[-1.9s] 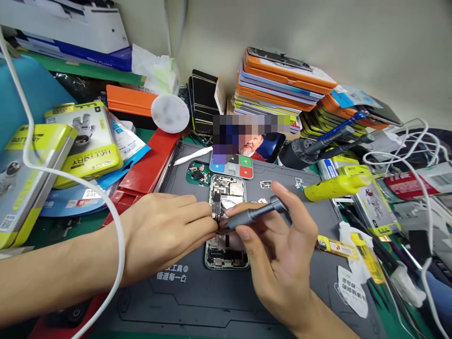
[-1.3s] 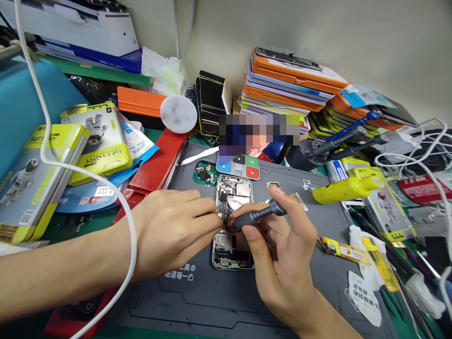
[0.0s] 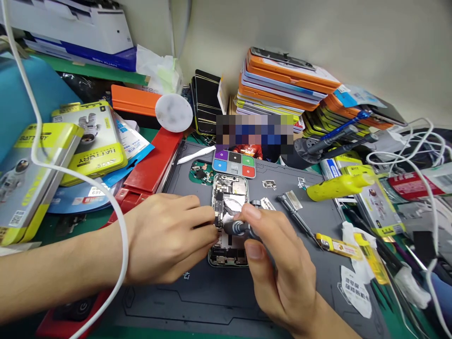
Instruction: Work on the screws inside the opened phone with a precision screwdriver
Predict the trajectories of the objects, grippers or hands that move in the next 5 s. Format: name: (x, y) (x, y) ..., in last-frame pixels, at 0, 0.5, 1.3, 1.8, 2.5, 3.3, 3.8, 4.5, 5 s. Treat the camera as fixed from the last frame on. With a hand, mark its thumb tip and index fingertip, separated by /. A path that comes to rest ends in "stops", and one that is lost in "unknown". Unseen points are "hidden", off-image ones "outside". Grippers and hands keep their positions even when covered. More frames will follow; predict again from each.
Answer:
grey precision screwdriver: (239, 228) (274, 214) (265, 202) (264, 201) (264, 201) (263, 202) (256, 223) (235, 221) (228, 221)
left hand: (211, 232)/(204, 242) (218, 228)/(220, 234) (218, 212)/(226, 216) (215, 210)/(228, 215) (220, 215)/(232, 217) (220, 221)/(231, 224) (215, 178)/(211, 197) (217, 190)/(210, 206) (219, 193)/(209, 212)
right hand: (249, 241)/(251, 204) (260, 224)/(304, 185) (267, 207)/(286, 173) (267, 205)/(286, 174) (267, 204)/(285, 172) (266, 203)/(279, 172) (244, 227)/(278, 190) (229, 230)/(241, 203) (235, 239)/(239, 196)

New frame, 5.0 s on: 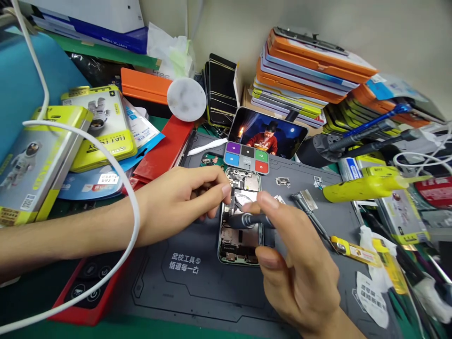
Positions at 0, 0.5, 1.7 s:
grey precision screwdriver: (247, 220) hidden (257, 241)
left hand: (233, 189)/(221, 209) (233, 204)/(218, 220) (230, 204)/(213, 218)
right hand: (252, 239)/(267, 194) (279, 246)/(253, 216) (250, 247)/(271, 227)

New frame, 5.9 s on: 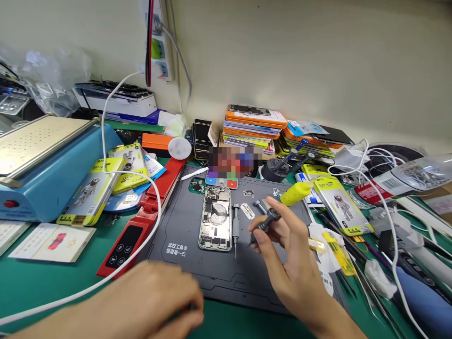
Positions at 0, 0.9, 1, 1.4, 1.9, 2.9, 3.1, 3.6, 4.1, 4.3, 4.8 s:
grey precision screwdriver: (264, 226) (234, 222) (233, 222) (216, 215) (216, 217) (203, 223) (205, 223) (214, 218) (230, 208) (225, 212) (222, 215)
left hand: (204, 288)/(201, 295) (209, 216)/(210, 218) (206, 212)/(210, 213) (199, 210)/(208, 212) (208, 204)/(206, 213) (205, 211)/(197, 222) (204, 211)/(197, 223) (204, 215)/(206, 223) (205, 218)/(204, 226) (204, 213)/(200, 224) (204, 218)/(204, 227)
right hand: (261, 235)/(266, 200) (233, 232)/(238, 204) (232, 233)/(237, 205) (217, 225)/(220, 195) (216, 227)/(218, 199) (210, 230)/(197, 215) (218, 239)/(200, 213) (214, 230)/(215, 198) (226, 218)/(236, 186) (222, 225)/(230, 190) (221, 229)/(221, 195)

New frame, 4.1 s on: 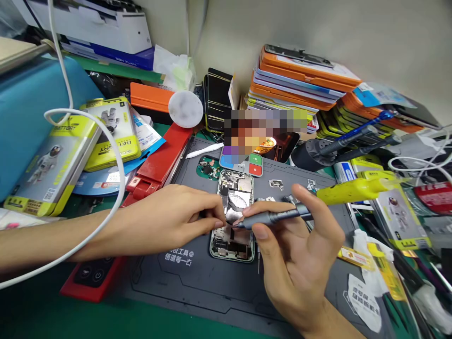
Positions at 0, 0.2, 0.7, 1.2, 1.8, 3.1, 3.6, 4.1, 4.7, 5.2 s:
grey precision screwdriver: (270, 218) (261, 223) (254, 227) (247, 235) (257, 229) (254, 235) (250, 237) (246, 236) (245, 245) (248, 248)
left hand: (220, 217)/(218, 228) (219, 211)/(213, 226) (219, 218)/(218, 229) (219, 220)/(221, 231) (217, 220)/(223, 229) (213, 225)/(218, 235) (213, 226)/(218, 235) (215, 227)/(216, 235) (217, 220)/(217, 240) (219, 220)/(221, 238)
right hand: (256, 226)/(295, 187) (248, 235)/(284, 194) (245, 239)/(266, 201) (246, 253)/(256, 217) (248, 239)/(273, 203) (247, 242)/(262, 207) (245, 241)/(260, 211) (261, 249)/(262, 217) (266, 260)/(240, 231) (271, 261)/(239, 233)

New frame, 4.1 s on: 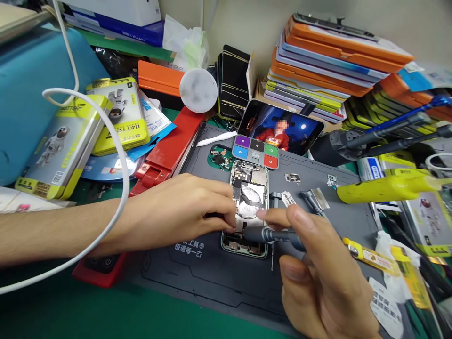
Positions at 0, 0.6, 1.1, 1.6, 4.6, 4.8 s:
grey precision screwdriver: (269, 234) (268, 244) (274, 249) (272, 255) (408, 205) (330, 201)
left hand: (227, 221)/(229, 230) (231, 214)/(231, 234) (233, 215)/(234, 233) (236, 219)/(237, 232) (236, 203)/(212, 213) (236, 205)/(217, 215)
right hand: (281, 249)/(300, 216) (289, 262)/(266, 230) (299, 264)/(267, 232) (293, 260)/(274, 236) (390, 213)/(413, 166) (325, 199)/(340, 169)

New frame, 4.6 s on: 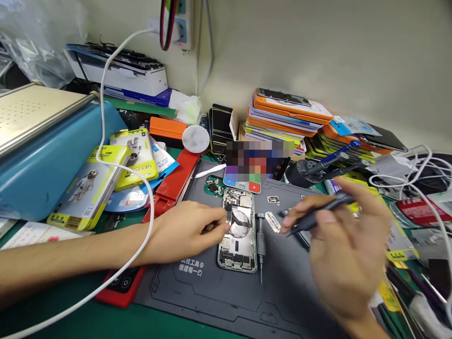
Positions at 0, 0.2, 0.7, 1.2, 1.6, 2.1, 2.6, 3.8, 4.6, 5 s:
grey precision screwdriver: (312, 218) (288, 217) (280, 225) stops
left hand: (226, 224)/(207, 233) (226, 226)/(212, 235) (225, 226)/(218, 234) (227, 227)/(221, 234) (228, 226)/(222, 234) (228, 228)/(210, 237) stops
right hand: (307, 223)/(310, 196) (287, 216)/(289, 195) (275, 228)/(274, 211) (272, 229)/(269, 210) (272, 228)/(270, 209) (273, 225)/(273, 203) stops

